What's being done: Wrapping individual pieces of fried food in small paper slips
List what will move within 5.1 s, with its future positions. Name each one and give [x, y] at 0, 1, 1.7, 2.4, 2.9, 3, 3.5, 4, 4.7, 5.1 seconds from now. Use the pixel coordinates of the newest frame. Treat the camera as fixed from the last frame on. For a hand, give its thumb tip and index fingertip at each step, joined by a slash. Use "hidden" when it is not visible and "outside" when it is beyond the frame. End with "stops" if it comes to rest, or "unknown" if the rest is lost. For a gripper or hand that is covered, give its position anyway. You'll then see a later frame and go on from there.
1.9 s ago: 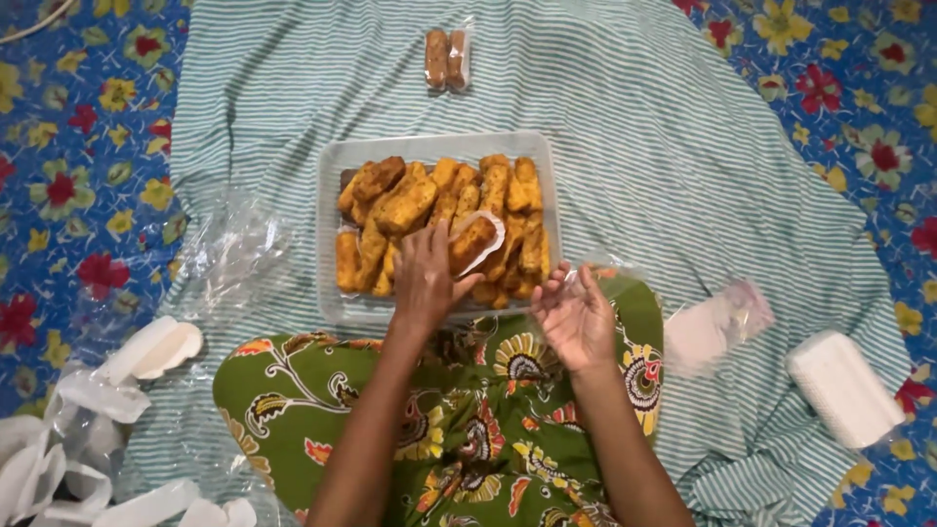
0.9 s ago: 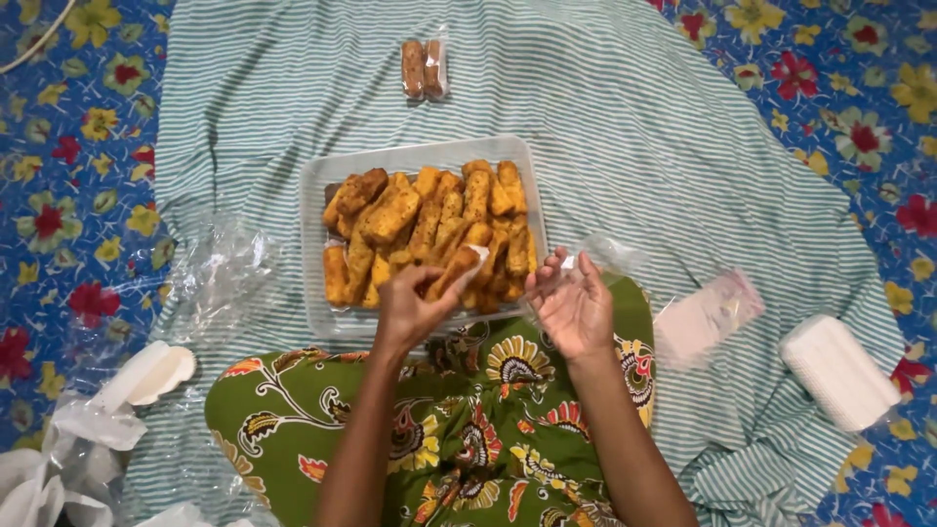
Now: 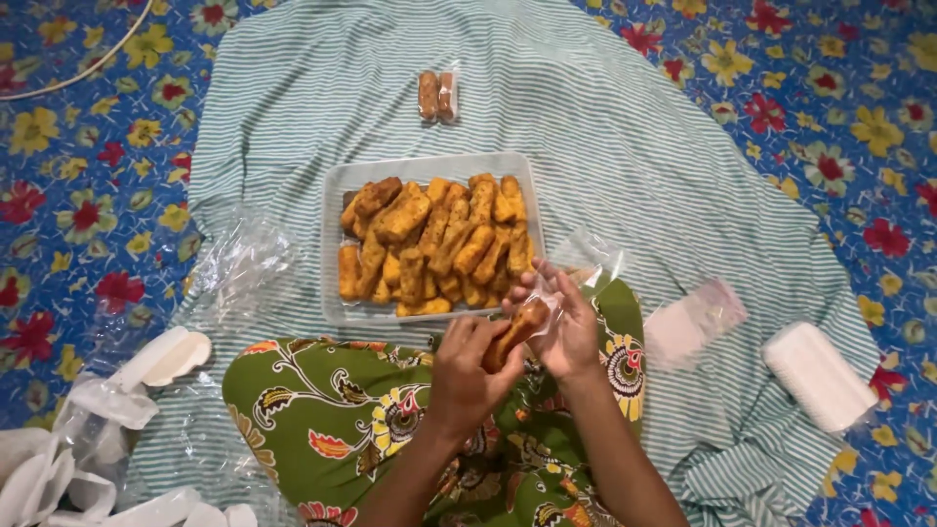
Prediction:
fried roll in white paper liner: [515, 335] [520, 308] [529, 284] [518, 288] [506, 297] [496, 306] [469, 320] [468, 313] [457, 322] [462, 321]
small clear plastic bag: [571, 274] [549, 286] [527, 292] [514, 298] [510, 308] [503, 317] [476, 323] [478, 316] [468, 326] [474, 325]
left hand: [517, 346]/[508, 326] [501, 349]/[490, 323] [497, 326]/[483, 317] [492, 326]/[472, 328] [433, 292]/[421, 257] [441, 290]/[425, 246] [452, 309]/[453, 302] [443, 299]/[443, 298] [439, 301]/[425, 310] [440, 302]/[423, 313]
right hand: [560, 273]/[534, 259] [525, 285]/[511, 268] [497, 311]/[496, 286] [485, 325]/[487, 308] [499, 342]/[500, 331] [502, 351]/[501, 343] [492, 359]/[476, 334] [496, 315]/[501, 318] [475, 319]/[498, 336] [486, 316]/[490, 325]

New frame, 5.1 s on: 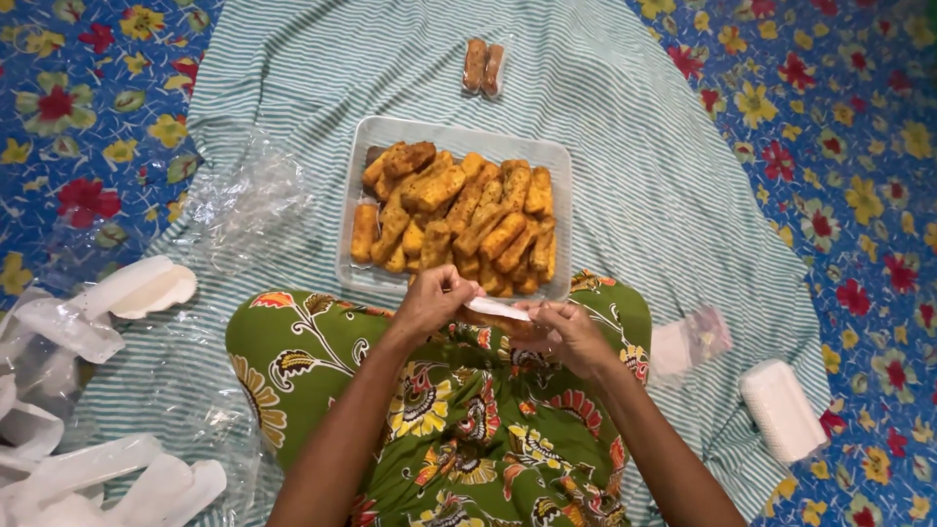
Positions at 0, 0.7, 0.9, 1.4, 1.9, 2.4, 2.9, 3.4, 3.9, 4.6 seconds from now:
fried roll in white paper liner: [498, 315] [517, 308] [508, 311] [506, 317] [492, 315] [497, 324] [508, 325] [538, 279] [572, 261] [562, 274]
small clear plastic bag: [509, 321] [529, 317] [522, 319] [519, 324] [505, 326] [505, 345] [512, 344] [527, 297] [555, 269] [549, 279]
left hand: [477, 291]/[458, 299] [484, 323]/[492, 250] [499, 335]/[511, 267] [505, 341]/[512, 300] [494, 333]/[500, 292] [496, 346]/[502, 312] [488, 303]/[488, 282] [491, 285]/[489, 265] [500, 307]/[507, 287] [524, 325]/[513, 298]
right hand: [524, 315]/[526, 323] [554, 305]/[554, 309] [545, 304]/[546, 307] [543, 310]/[537, 315] [577, 318]/[559, 326] [489, 368]/[486, 296] [493, 365]/[490, 327] [521, 288]/[525, 275] [584, 252]/[563, 241] [551, 300]/[557, 259]

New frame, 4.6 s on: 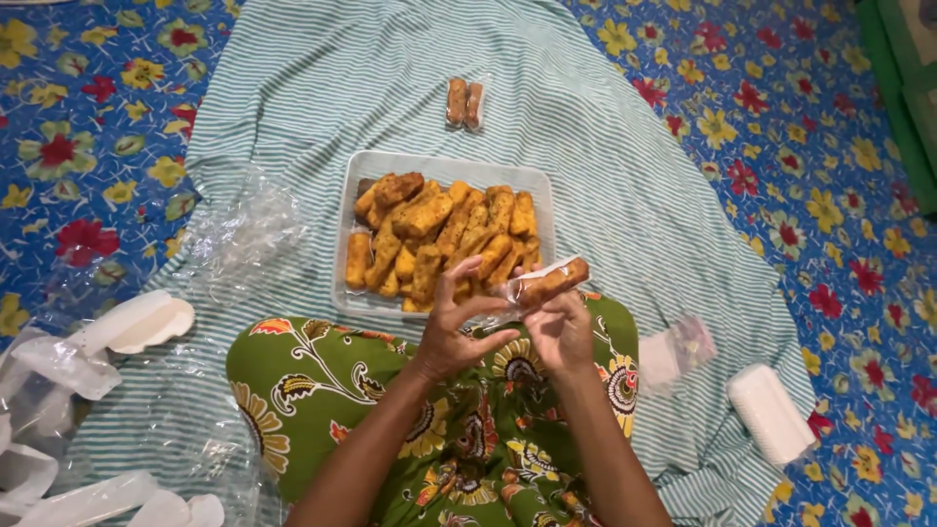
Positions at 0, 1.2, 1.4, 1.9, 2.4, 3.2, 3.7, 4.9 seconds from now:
left hand: [518, 330]/[506, 304] [506, 303]/[506, 287] [503, 301]/[504, 298] [516, 306]/[517, 307] [502, 310]/[498, 296] [501, 311]/[504, 302] [506, 309]/[508, 308] [508, 322]/[501, 306]
right hand: [541, 308]/[545, 269] [510, 317]/[543, 278] [509, 316]/[539, 278] [507, 309]/[540, 274] [514, 312]/[547, 279] [515, 309]/[547, 275] [531, 289]/[545, 271] [548, 287]/[542, 271]

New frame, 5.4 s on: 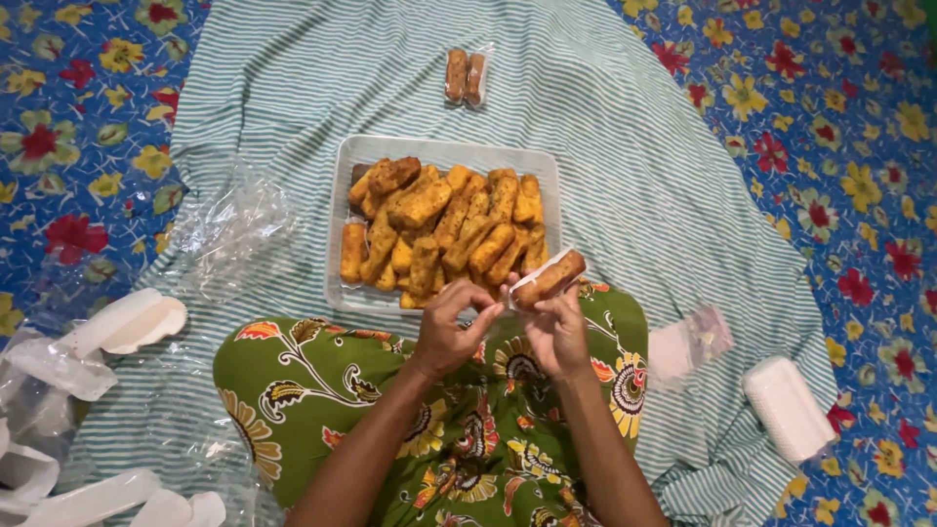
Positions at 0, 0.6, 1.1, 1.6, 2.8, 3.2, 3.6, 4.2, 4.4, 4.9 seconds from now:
fried roll in white paper liner: [546, 278] [556, 271] [562, 274] [566, 280] [561, 278] [562, 276] [560, 275] [521, 294] [503, 309] [499, 337]
small clear plastic bag: [537, 284] [545, 277] [549, 281] [552, 286] [547, 284] [549, 283] [549, 282] [516, 310] [500, 327] [500, 352]
left hand: [499, 308]/[493, 307] [491, 304]/[505, 295] [494, 319]/[503, 307] [492, 313]/[507, 288] [501, 317]/[513, 284] [504, 313]/[518, 291] [504, 319]/[515, 292] [487, 306]/[489, 285] [499, 319]/[487, 278] [477, 303]/[485, 288]
right hand: [536, 311]/[555, 269] [558, 285]/[554, 258] [561, 288]/[567, 261] [563, 290]/[577, 263] [557, 292]/[560, 267] [557, 287]/[567, 266] [552, 288]/[567, 264] [492, 335]/[519, 275] [476, 369]/[502, 286] [481, 394]/[491, 299]

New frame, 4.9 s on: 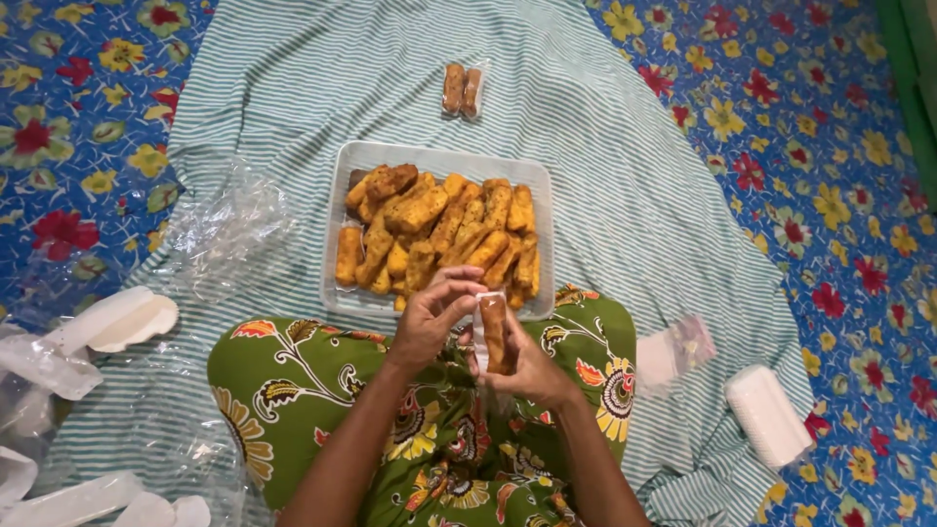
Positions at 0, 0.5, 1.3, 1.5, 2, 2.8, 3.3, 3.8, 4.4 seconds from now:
left hand: [475, 298]/[483, 285] [477, 307]/[491, 295] [480, 314]/[488, 304] [481, 316]/[493, 304] [482, 322]/[496, 307] [476, 306]/[482, 298] [472, 291]/[476, 296] [475, 293]/[493, 294] [471, 294]/[467, 296]
right hand: [476, 389]/[488, 297] [488, 391]/[489, 303] [491, 394]/[491, 311] [490, 394]/[487, 310] [496, 397]/[490, 309] [492, 395]/[485, 307] stops

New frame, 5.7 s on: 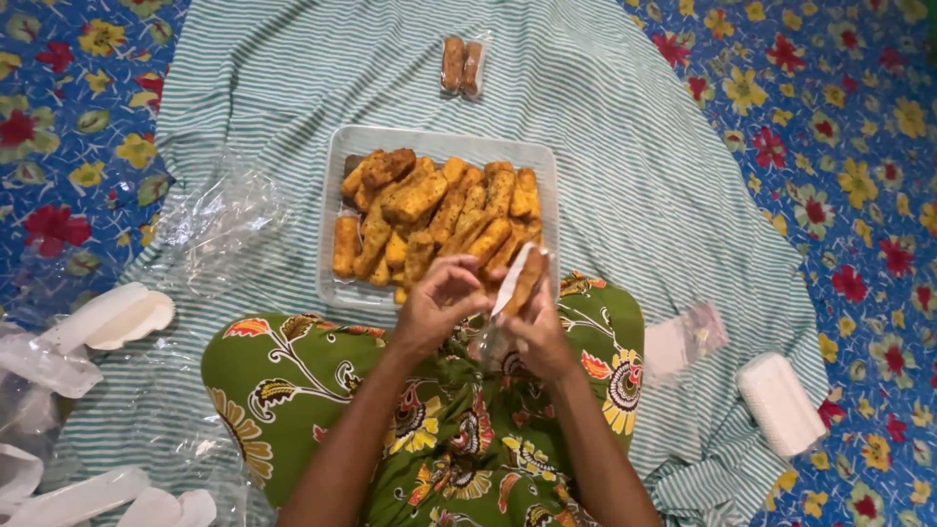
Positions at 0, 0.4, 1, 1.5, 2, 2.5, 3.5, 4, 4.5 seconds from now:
fried roll in white paper liner: [521, 284] [557, 269] [547, 281] [544, 282] [545, 277] [561, 275] [544, 285] [536, 290] [523, 295]
small clear plastic bag: [512, 302] [546, 278] [538, 287] [535, 288] [538, 282] [548, 283] [536, 291] [532, 294] [520, 299]
left hand: [487, 306]/[478, 286] [502, 324]/[492, 288] [503, 319]/[498, 295] [496, 309]/[496, 303] [502, 307]/[505, 303] [514, 321]/[508, 308] [503, 314]/[497, 309] [501, 317]/[500, 310] [498, 311]/[486, 311]
right hand: [492, 324]/[520, 252] [518, 298]/[558, 251] [508, 320]/[552, 266] [504, 311]/[555, 263] [504, 300]/[555, 265] [519, 296]/[575, 253] [551, 287]/[545, 259] [554, 282]/[524, 278] [533, 288]/[509, 281]

